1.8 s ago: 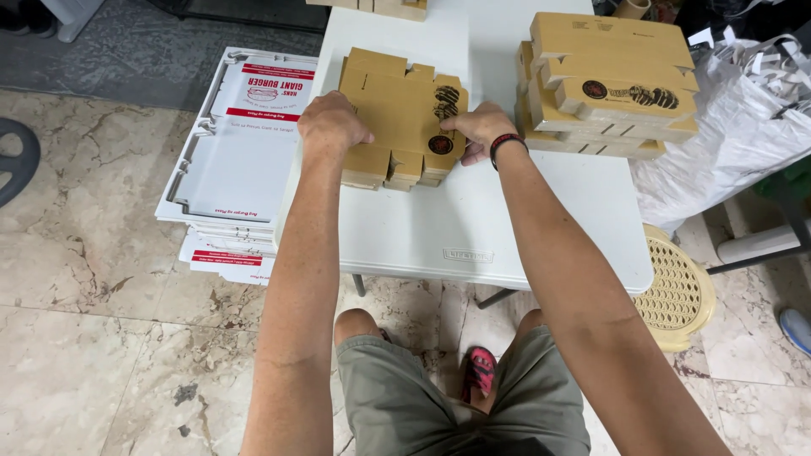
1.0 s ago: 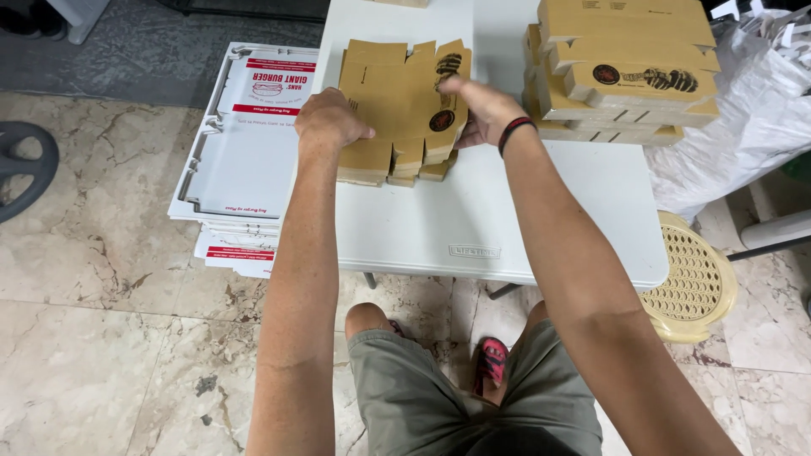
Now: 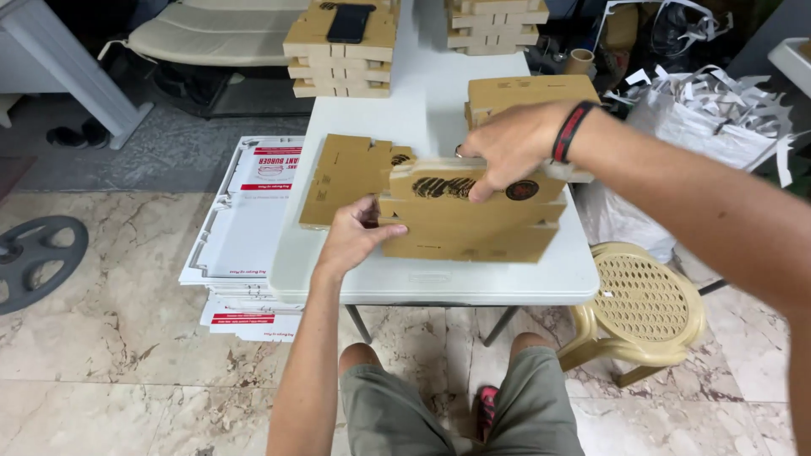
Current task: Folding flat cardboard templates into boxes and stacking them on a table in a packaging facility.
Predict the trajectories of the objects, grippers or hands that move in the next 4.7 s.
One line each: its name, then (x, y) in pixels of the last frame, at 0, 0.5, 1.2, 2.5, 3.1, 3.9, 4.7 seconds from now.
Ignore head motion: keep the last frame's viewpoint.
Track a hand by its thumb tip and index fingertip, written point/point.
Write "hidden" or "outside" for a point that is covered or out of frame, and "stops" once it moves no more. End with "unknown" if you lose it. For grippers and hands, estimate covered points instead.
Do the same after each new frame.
thick bundle of brown cardboard box templates: (469, 215) (469, 210) (473, 206) (533, 223) (514, 247) (505, 248) (504, 252)
thin batch of brown cardboard box templates: (355, 180) (355, 180) (355, 180) (353, 173) (373, 173) (477, 156) (532, 238)
left hand: (418, 232)/(401, 214) (428, 233)/(393, 200) (432, 236)/(403, 205) (425, 199)/(373, 173) (415, 192)/(385, 180) (448, 174)/(454, 185) (558, 260)/(549, 254)
right hand: (470, 202)/(475, 166) (513, 210)/(534, 171) (520, 200)/(543, 163) (535, 183)/(573, 160) (542, 223)/(547, 236) (544, 223)/(547, 234) (544, 223)/(546, 222)

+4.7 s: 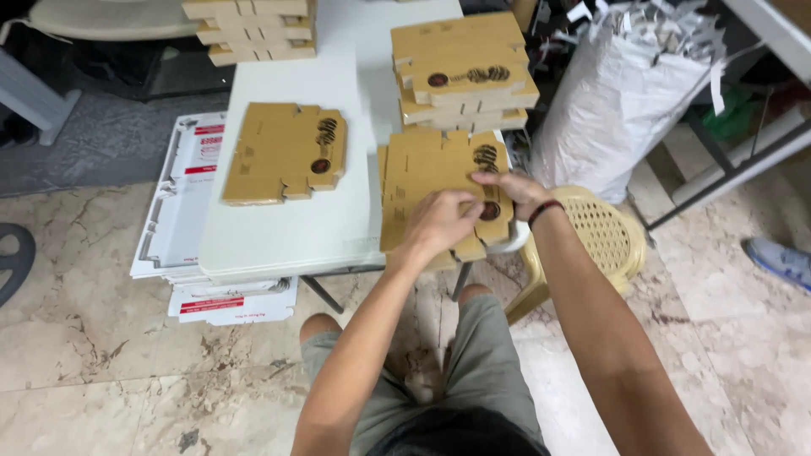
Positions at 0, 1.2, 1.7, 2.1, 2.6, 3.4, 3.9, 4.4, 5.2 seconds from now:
thick bundle of brown cardboard box templates: (444, 209) (428, 173) (430, 172) (422, 174) (419, 202) (376, 392) (370, 404) (354, 397) (357, 421)
left hand: (480, 210)/(475, 205) (385, 204)/(342, 169) (391, 205)/(352, 167) (388, 206)/(356, 173) (347, 239)/(317, 193) (348, 377)/(344, 373) (330, 412)/(331, 391) (329, 350)/(335, 372) (330, 342)/(324, 371)
right hand: (477, 176)/(483, 174) (474, 157)/(490, 101) (471, 159)/(495, 109) (410, 167)/(409, 78) (422, 188)/(458, 161) (386, 353)/(402, 303) (342, 366)/(375, 352) (332, 403)/(373, 372) (338, 396)/(367, 371)

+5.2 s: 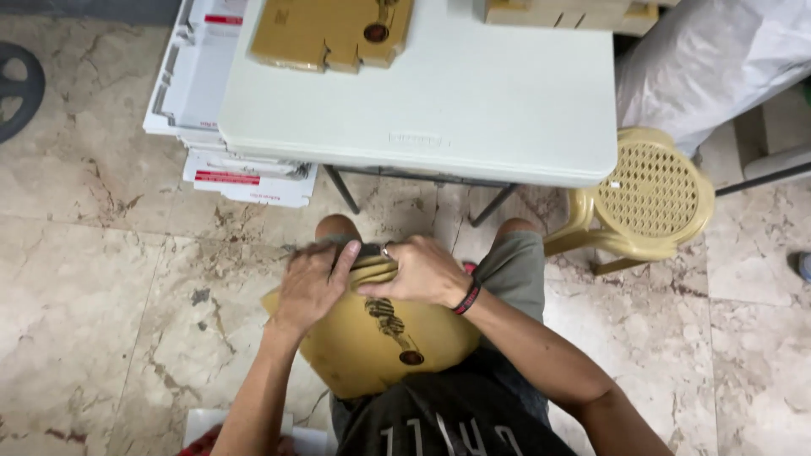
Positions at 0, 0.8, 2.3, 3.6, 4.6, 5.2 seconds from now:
thick bundle of brown cardboard box templates: (374, 327) (373, 330) (407, 320) (394, 321) (411, 331) (411, 328)
left hand: (358, 243)/(344, 269) (290, 268)/(305, 303) (368, 220)/(370, 246) (354, 242)/(342, 272) (318, 267)/(327, 298) (311, 270)/(322, 300)
right hand: (359, 300)/(391, 280) (440, 337)/(424, 287) (367, 253)/(410, 247) (354, 282)/(391, 275) (482, 324)/(463, 311) (472, 302)/(455, 278)

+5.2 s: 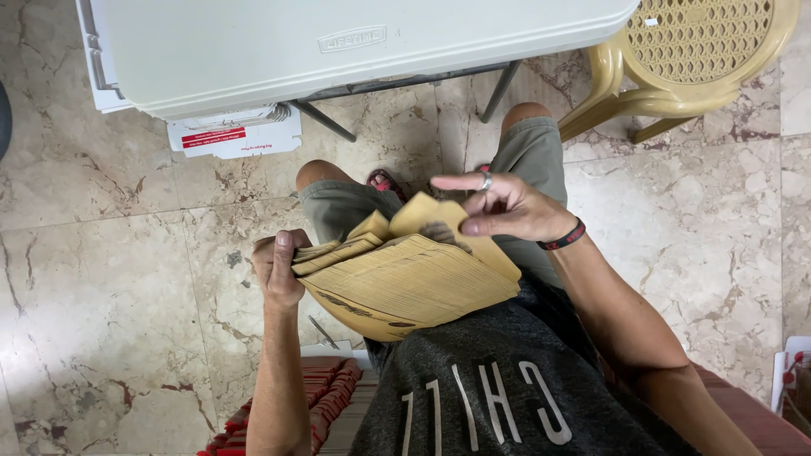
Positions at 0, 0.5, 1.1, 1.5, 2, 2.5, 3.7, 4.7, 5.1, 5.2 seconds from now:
right hand: (465, 233)/(439, 210) (468, 261)/(447, 237) (459, 231)/(437, 225) (463, 257)/(442, 236) (461, 264)/(442, 245) (453, 243)/(433, 232) (454, 242)/(424, 220) (453, 250)/(424, 221) (452, 277)/(424, 243) (451, 277)/(423, 242)

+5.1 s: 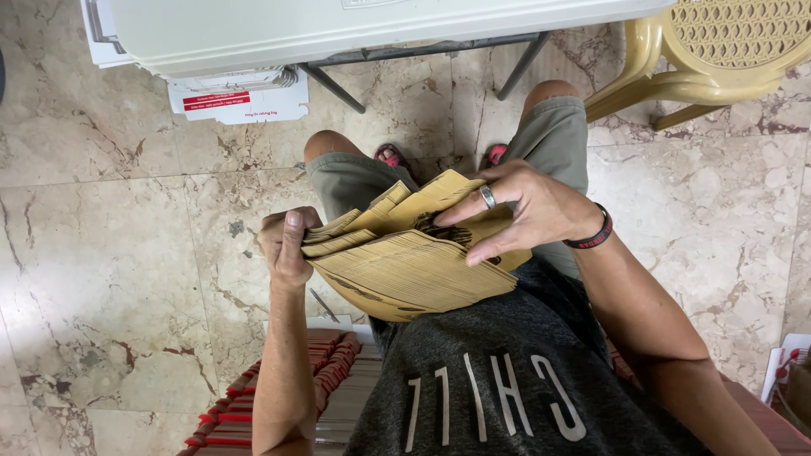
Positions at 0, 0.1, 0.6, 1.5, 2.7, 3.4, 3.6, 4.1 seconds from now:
left hand: (294, 215)/(318, 242) (295, 215)/(319, 242) (295, 214)/(319, 242) (296, 214)/(319, 241) (297, 212)/(320, 239) (300, 214)/(306, 248) stops
right hand: (471, 264)/(443, 227) (470, 265)/(442, 226) (469, 238)/(441, 209) (465, 263)/(439, 220) (459, 266)/(434, 216) (453, 262)/(424, 209) (448, 271)/(423, 212) (451, 261)/(426, 212)

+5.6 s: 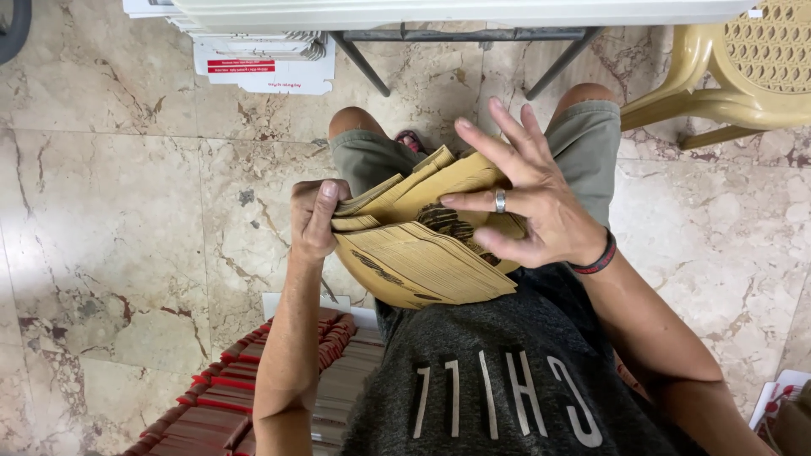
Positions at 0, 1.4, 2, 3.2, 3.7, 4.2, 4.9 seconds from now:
right hand: (470, 239)/(446, 202) (457, 266)/(437, 207) (456, 210)/(430, 200) (449, 214)/(423, 198) (441, 272)/(422, 214) (444, 259)/(426, 216) (437, 273)/(418, 213)

